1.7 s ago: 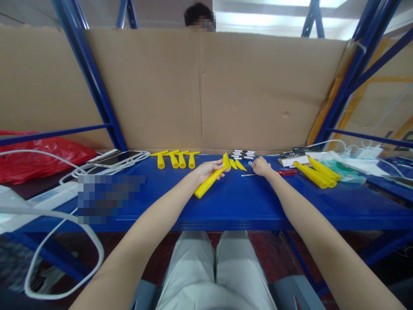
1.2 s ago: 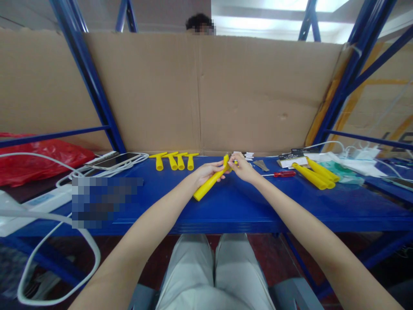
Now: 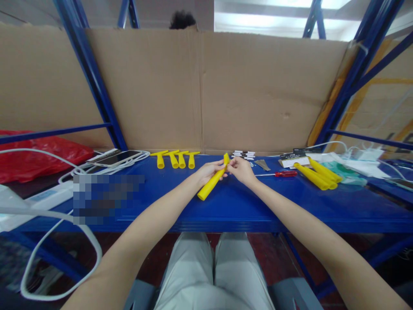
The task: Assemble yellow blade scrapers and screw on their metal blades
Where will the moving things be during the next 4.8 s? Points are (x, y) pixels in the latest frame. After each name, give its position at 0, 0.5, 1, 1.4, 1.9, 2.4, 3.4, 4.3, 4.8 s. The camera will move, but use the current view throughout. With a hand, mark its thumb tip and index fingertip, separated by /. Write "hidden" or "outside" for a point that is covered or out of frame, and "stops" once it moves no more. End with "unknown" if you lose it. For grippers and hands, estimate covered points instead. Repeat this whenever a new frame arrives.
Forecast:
left hand: (225, 167)/(227, 160) (226, 166)/(228, 159) (226, 164)/(230, 157) (226, 165)/(230, 157) (227, 165)/(231, 157) (228, 166)/(233, 157) (232, 169)/(238, 163) (227, 163)/(231, 155) (227, 163)/(231, 155)
right hand: (227, 166)/(231, 166) (229, 158)/(233, 159) (228, 157)/(231, 157) (228, 157)/(232, 158) (230, 157)/(232, 159) (231, 157)/(232, 152) (235, 163)/(236, 159) (232, 157)/(229, 156) (233, 156)/(229, 155)

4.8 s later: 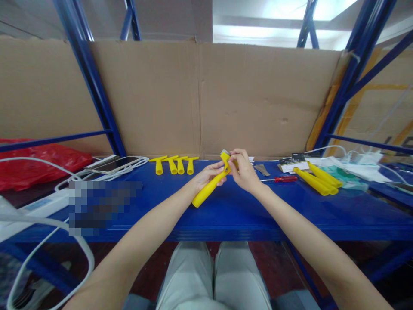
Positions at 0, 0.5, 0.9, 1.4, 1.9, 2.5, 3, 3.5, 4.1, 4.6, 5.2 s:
yellow scraper with metal blade: (213, 184) (209, 180) (209, 181) (209, 181) (211, 181) (213, 184) (214, 184) (213, 185) (211, 180) (206, 177) (205, 178)
red-handled screwdriver: (275, 180) (275, 180) (275, 180) (275, 180) (275, 180) (275, 180) (275, 180) (275, 180) (275, 180) (269, 179) (265, 179)
left hand: (226, 169)/(230, 160) (221, 166)/(225, 158) (220, 166)/(225, 157) (220, 167)/(225, 157) (223, 168)/(228, 159) (226, 169)/(231, 161) (227, 170)/(230, 161) (227, 171)/(231, 162) (221, 166)/(222, 157) (212, 164)/(211, 156) (212, 165)/(211, 157)
right hand: (231, 162)/(227, 161) (233, 161)/(229, 161) (232, 161)/(229, 162) (233, 161)/(231, 162) (231, 161)/(229, 163) (232, 162)/(232, 163) (231, 162)/(232, 164) (228, 164)/(231, 159) (235, 157)/(238, 156) unknown

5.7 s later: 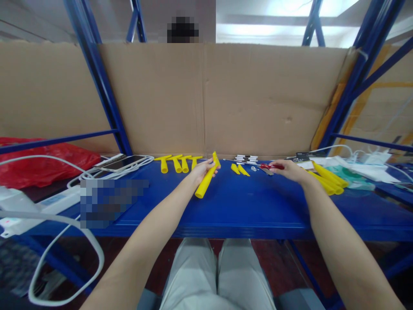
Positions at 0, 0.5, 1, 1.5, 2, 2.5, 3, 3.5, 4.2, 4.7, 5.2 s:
red-handled screwdriver: (257, 165) (257, 165) (257, 165) (257, 165) (257, 165) (257, 164) (257, 163) (255, 161) (245, 167) stops
right hand: (268, 170)/(267, 169) (265, 168)/(265, 167) (266, 168)/(265, 166) (266, 169)/(265, 167) (266, 169)/(265, 167) (266, 168)/(265, 166) (266, 167)/(265, 165) (265, 164)/(263, 161) (254, 172)/(257, 170) (251, 174)/(253, 168) (251, 174)/(251, 169)

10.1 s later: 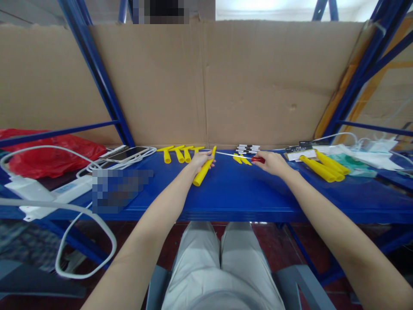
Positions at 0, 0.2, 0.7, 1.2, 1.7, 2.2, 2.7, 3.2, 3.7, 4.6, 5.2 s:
yellow scraper with metal blade: (206, 167) (206, 167) (206, 168) (206, 167) (206, 167) (206, 167) (207, 166) (210, 168) (214, 168) stops
red-handled screwdriver: (247, 158) (246, 158) (246, 160) (246, 161) (246, 161) (246, 163) (249, 163) (261, 166) (263, 169) (270, 169) (270, 169)
left hand: (213, 157)/(212, 150) (213, 156)/(211, 150) (213, 157)/(213, 150) (213, 157)/(213, 150) (213, 157)/(212, 150) (214, 157)/(213, 150) (214, 156)/(213, 148) (217, 163)/(213, 153) (217, 160)/(219, 151) (235, 165)/(245, 163) (237, 166)/(248, 165)
right hand: (254, 161)/(255, 160) (253, 162)/(253, 162) (253, 163)/(254, 161) (250, 164)/(254, 166) (250, 164)/(254, 166) (249, 166)/(255, 169) (250, 165)/(257, 168) (263, 169)/(266, 170) (263, 168)/(265, 167) (250, 145)/(257, 144) (253, 145)/(256, 143)

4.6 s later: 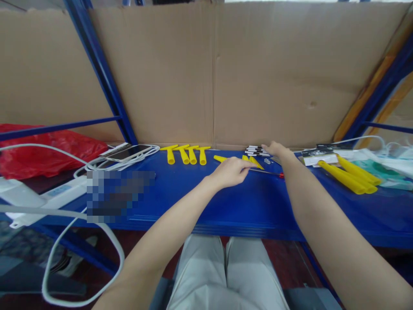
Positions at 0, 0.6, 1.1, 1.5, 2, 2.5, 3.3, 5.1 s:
yellow scraper with metal blade: (225, 164) (225, 164) (225, 164) (225, 164) (225, 164) (223, 173) (215, 157) (229, 150)
black and white packaging card: (264, 149) (264, 149) (276, 135) (264, 133) (245, 138) (247, 134) (243, 138) (229, 144)
left hand: (247, 169)/(258, 168) (250, 171)/(263, 171) (241, 166)/(251, 166) (230, 160)/(237, 156) (220, 159)/(214, 161) (232, 161)/(220, 169) (220, 149)/(219, 147) (221, 135)/(225, 136)
right hand: (260, 146)/(268, 145) (264, 147)/(267, 145) (283, 137)/(286, 137) (272, 135)/(279, 137) (255, 144)/(260, 142) (251, 147)/(256, 144) (251, 147)/(256, 145) (241, 149)/(243, 149)

